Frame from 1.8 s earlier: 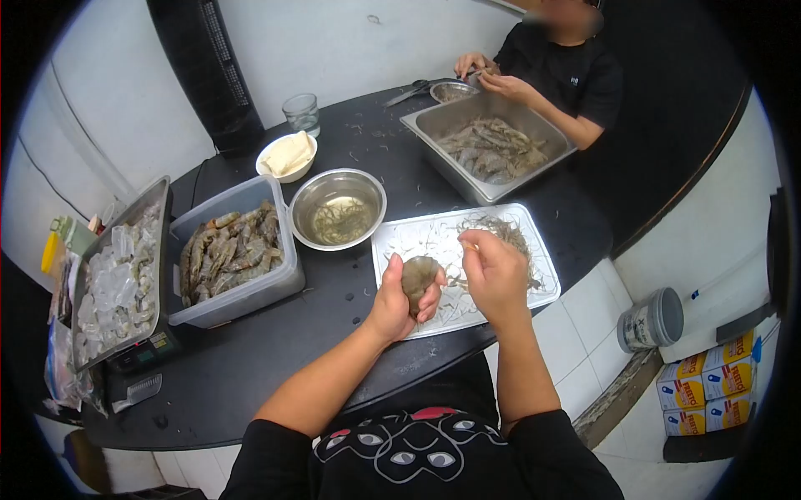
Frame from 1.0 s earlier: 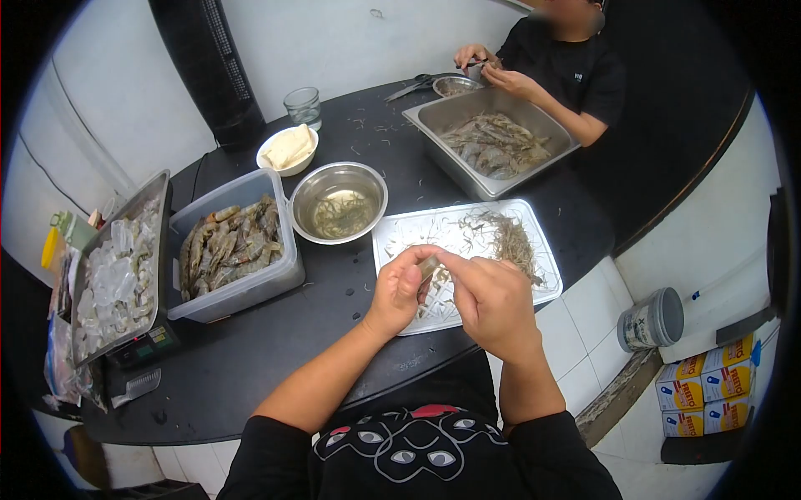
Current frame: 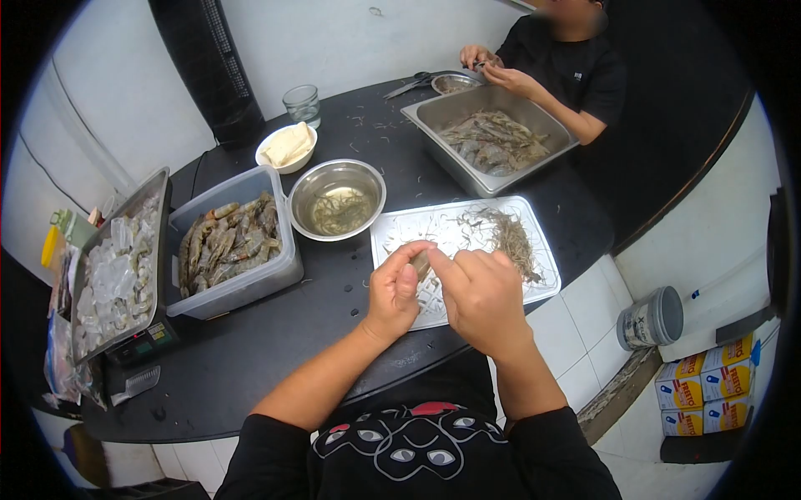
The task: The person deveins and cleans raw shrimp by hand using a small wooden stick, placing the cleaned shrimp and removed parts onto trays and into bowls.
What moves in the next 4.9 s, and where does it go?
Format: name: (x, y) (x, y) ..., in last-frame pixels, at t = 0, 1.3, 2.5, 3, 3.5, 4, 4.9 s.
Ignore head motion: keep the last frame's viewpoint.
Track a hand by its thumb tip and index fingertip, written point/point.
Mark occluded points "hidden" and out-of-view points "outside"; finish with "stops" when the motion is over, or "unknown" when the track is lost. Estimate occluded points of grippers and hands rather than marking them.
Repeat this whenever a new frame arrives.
left hand: (410, 267)/(427, 244) (403, 271)/(427, 245) (422, 277)/(436, 253) (419, 271)/(441, 254) (423, 272)/(440, 253) (444, 281)/(428, 248) (441, 290)/(429, 251)
right hand: (448, 281)/(436, 255) (445, 261)/(438, 244) (453, 278)/(438, 251) (439, 268)/(433, 248) (444, 253)/(435, 239) (468, 273)/(455, 262) (460, 281)/(452, 271)

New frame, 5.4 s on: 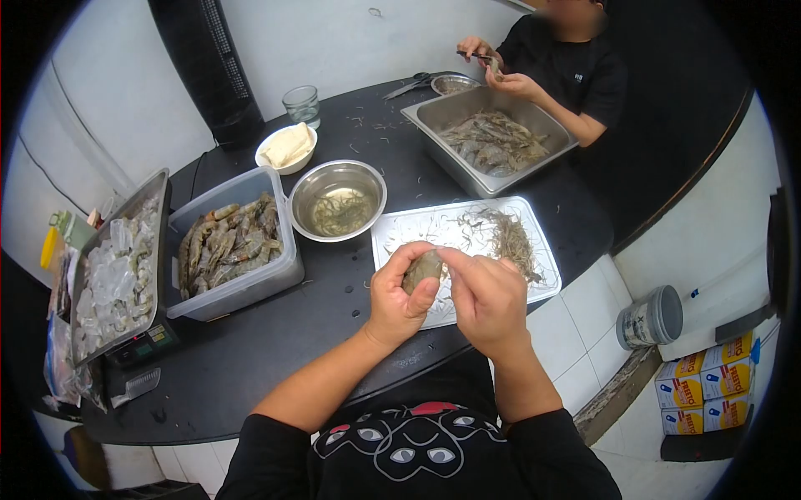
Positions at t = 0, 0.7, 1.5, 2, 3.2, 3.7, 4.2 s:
raw grey shrimp: (423, 267) (433, 266) (437, 263) (447, 267) (431, 252) (434, 249) (430, 245)
small wooden stick: hidden hidden (452, 244) (471, 258) hidden (471, 228) (489, 221)
left hand: (440, 283)/(432, 249) (420, 271)/(444, 253) (429, 262)/(448, 257) (441, 265)/(450, 268) (437, 253)/(431, 252) (429, 249)/(434, 258) (425, 245)/(431, 257)
right hand: (455, 273)/(446, 252) (455, 260)/(440, 249) (470, 247)/(457, 236) (469, 269)/(465, 255) (454, 247)/(456, 247) (470, 237)/(466, 229) (487, 229)/(484, 226)

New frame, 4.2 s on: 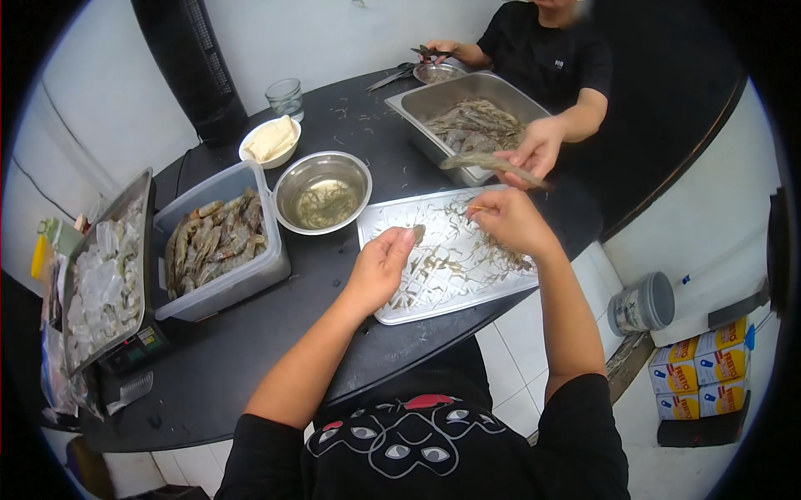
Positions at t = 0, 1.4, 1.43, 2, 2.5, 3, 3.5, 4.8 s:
raw grey shrimp: (417, 235) (347, 264) (347, 263) (346, 254) (297, 242) hidden hidden hidden
raw grey shrimp: (491, 162) (491, 162) (491, 162) (491, 162) (491, 162) (491, 162) (453, 227) (426, 134)
left hand: (411, 234)/(418, 247) (312, 239)/(377, 257) (311, 238)/(376, 257) (320, 239)/(355, 240) (262, 227)/(302, 218) (194, 222)/(177, 207) (420, 227)/(430, 220) (416, 147)/(430, 154)
right hand: (475, 217)/(471, 214) (340, 186)/(342, 185) (340, 187)/(342, 185) (344, 185)/(346, 181) (347, 177)/(347, 175) (381, 170)/(379, 167) (514, 244)/(512, 244) (444, 215)/(446, 205)

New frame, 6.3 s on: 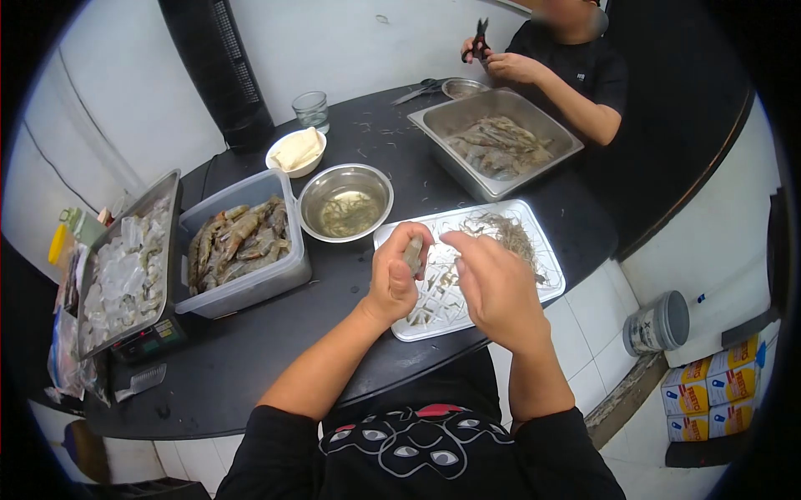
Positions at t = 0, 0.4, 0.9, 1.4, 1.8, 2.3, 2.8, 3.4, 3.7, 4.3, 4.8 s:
raw grey shrimp: (412, 254) (413, 266) (413, 272) (414, 277) (415, 272) (413, 264) (417, 257) (423, 256) (429, 260) (433, 263) (435, 265)
small wooden stick: hidden hidden hidden hidden hidden hidden hidden hidden (459, 246) (461, 261) (459, 269)
left hand: (396, 268)/(431, 243) (415, 292)/(426, 248) (418, 298)/(429, 255) (419, 301)/(432, 259) (418, 294)/(429, 254) (431, 285)/(428, 244) (413, 274)/(434, 245) (397, 245)/(447, 264) (407, 240)/(450, 272) (417, 247)/(453, 276) (424, 250)/(453, 275)
right hand: (466, 264)/(453, 234) (463, 278)/(443, 255) (455, 286)/(436, 265) (453, 290)/(436, 267) (444, 281)/(428, 253) (433, 264)/(426, 243) (442, 250)/(429, 239) (475, 230)/(475, 227) (470, 244)/(466, 241) (457, 266)/(451, 260) (457, 267)/(454, 261)

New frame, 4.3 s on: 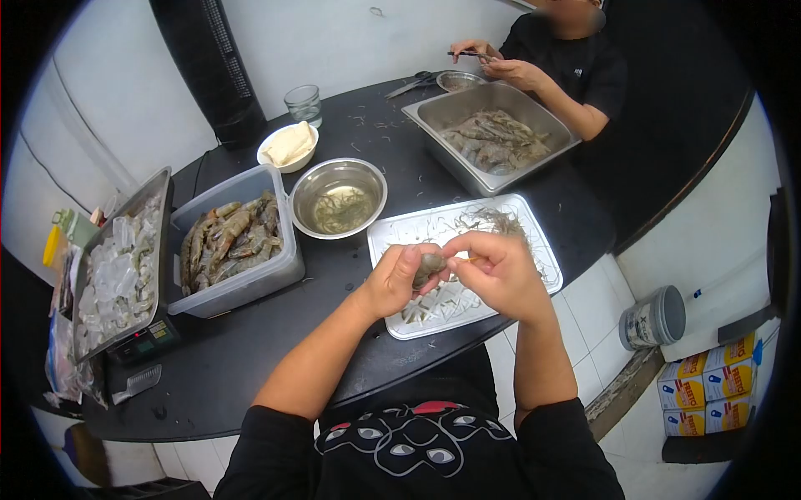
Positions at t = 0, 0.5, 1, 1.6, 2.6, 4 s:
raw grey shrimp: (429, 262) (430, 265) (429, 252) (436, 248) (431, 244) (197, 229)
small wooden stick: (458, 259) (455, 267) (466, 261) (478, 255) (524, 231) hidden
left hand: (412, 245)/(450, 273) (419, 248)/(449, 272) (442, 263)/(441, 244) (445, 256)/(445, 243) (439, 253)/(439, 240) (202, 234)/(194, 224)
right hand: (454, 264)/(448, 257) (454, 265)/(450, 259) (464, 255)/(461, 244) (470, 249)/(469, 241) (515, 230)/(514, 221) (347, 185)/(344, 187)

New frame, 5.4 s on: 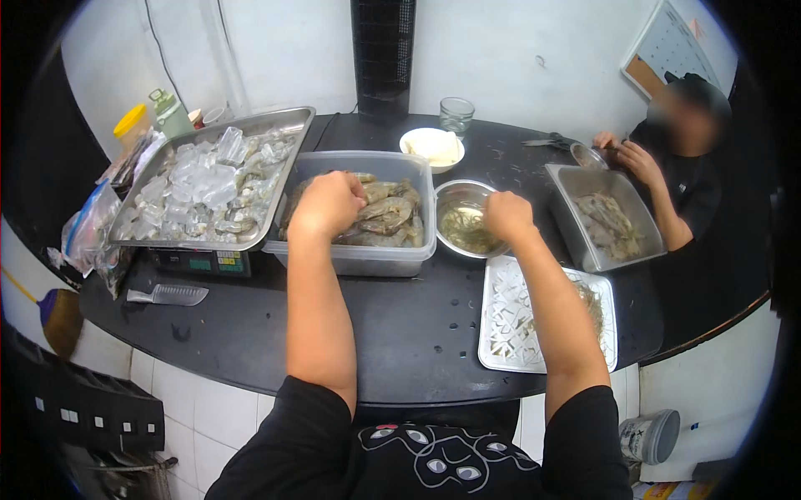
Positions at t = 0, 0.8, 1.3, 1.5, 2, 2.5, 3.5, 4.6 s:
small wooden stick: hidden hidden hidden hidden hidden (604, 218) hidden (555, 220)
left hand: (358, 202)/(357, 197) (361, 191)/(369, 179) (390, 207)/(386, 193) (391, 206)/(388, 194) (408, 188)/(412, 168) (412, 203)/(407, 195) (393, 160)/(384, 159) (486, 122)/(568, 157)
right hand: (492, 213)/(491, 211) (493, 219)/(491, 215) (574, 198)/(571, 190) (587, 202)/(580, 196) (601, 199)/(594, 197) (594, 208)/(589, 204) (576, 211)/(573, 201) (545, 223)/(550, 183)

